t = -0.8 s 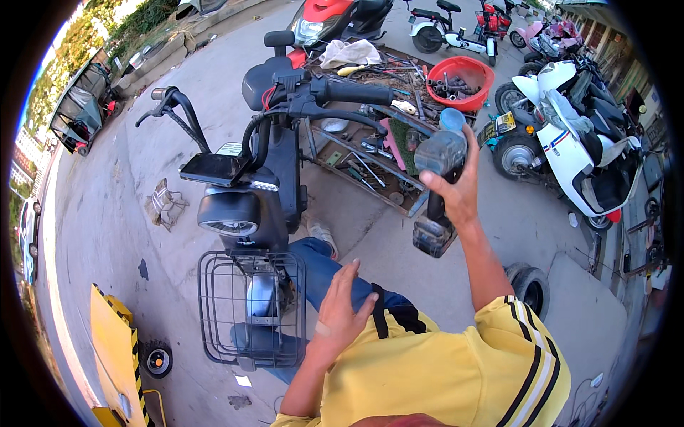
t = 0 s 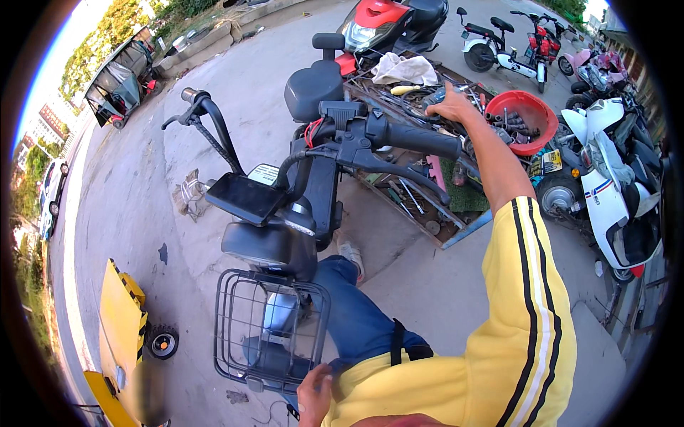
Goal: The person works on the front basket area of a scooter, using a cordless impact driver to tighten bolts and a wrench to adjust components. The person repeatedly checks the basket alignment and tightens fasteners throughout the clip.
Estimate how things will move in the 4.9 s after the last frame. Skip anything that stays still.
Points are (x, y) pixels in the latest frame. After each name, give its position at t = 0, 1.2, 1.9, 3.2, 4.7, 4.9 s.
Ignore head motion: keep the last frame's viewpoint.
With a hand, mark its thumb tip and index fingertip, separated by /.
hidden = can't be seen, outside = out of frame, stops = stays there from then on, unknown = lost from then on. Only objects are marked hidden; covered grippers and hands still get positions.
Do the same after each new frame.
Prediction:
black wire basket lid: (269, 327) (269, 329) (261, 189) (297, 175) (283, 225) (285, 226)
small black plastic cover plate: hidden hidden hidden hidden (269, 331) (281, 319)
left hand: (328, 377)/(324, 366) (276, 387)/(261, 380) (274, 399)/(265, 396) (309, 403)/(322, 419) (261, 339)/(268, 318) (275, 322)/(280, 308)
right hand: (429, 114)/(451, 84) (319, 369)/(280, 351) (298, 230)/(294, 219) (332, 238)/(340, 246) (302, 253)/(297, 253) (303, 252)/(298, 252)

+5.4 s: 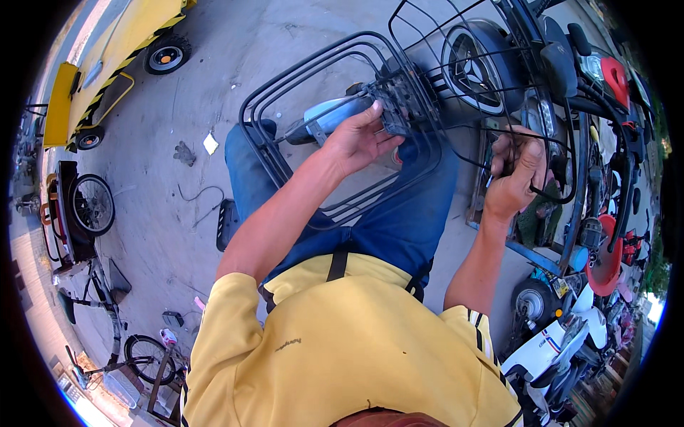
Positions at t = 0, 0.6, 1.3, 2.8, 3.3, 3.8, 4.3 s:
black wire basket lid: (483, 91) (485, 87) (496, 91) (510, 70) (503, 72) (494, 92) (492, 96)
small black plastic cover plate: (391, 111) (392, 116) (401, 121) (386, 124) (390, 101) (399, 100) (400, 97)
left hand: (379, 102)/(394, 106) (381, 111)/(382, 108) (396, 135)/(388, 115) (388, 133)/(393, 126) (405, 115)/(387, 105) (421, 112)/(388, 92) (417, 109)/(385, 91)
right hand: (539, 142)/(512, 127) (533, 140)/(509, 129) (548, 144)/(518, 126) (568, 149)/(533, 131) (556, 147)/(525, 128) (546, 145)/(517, 129) (543, 144)/(515, 128)

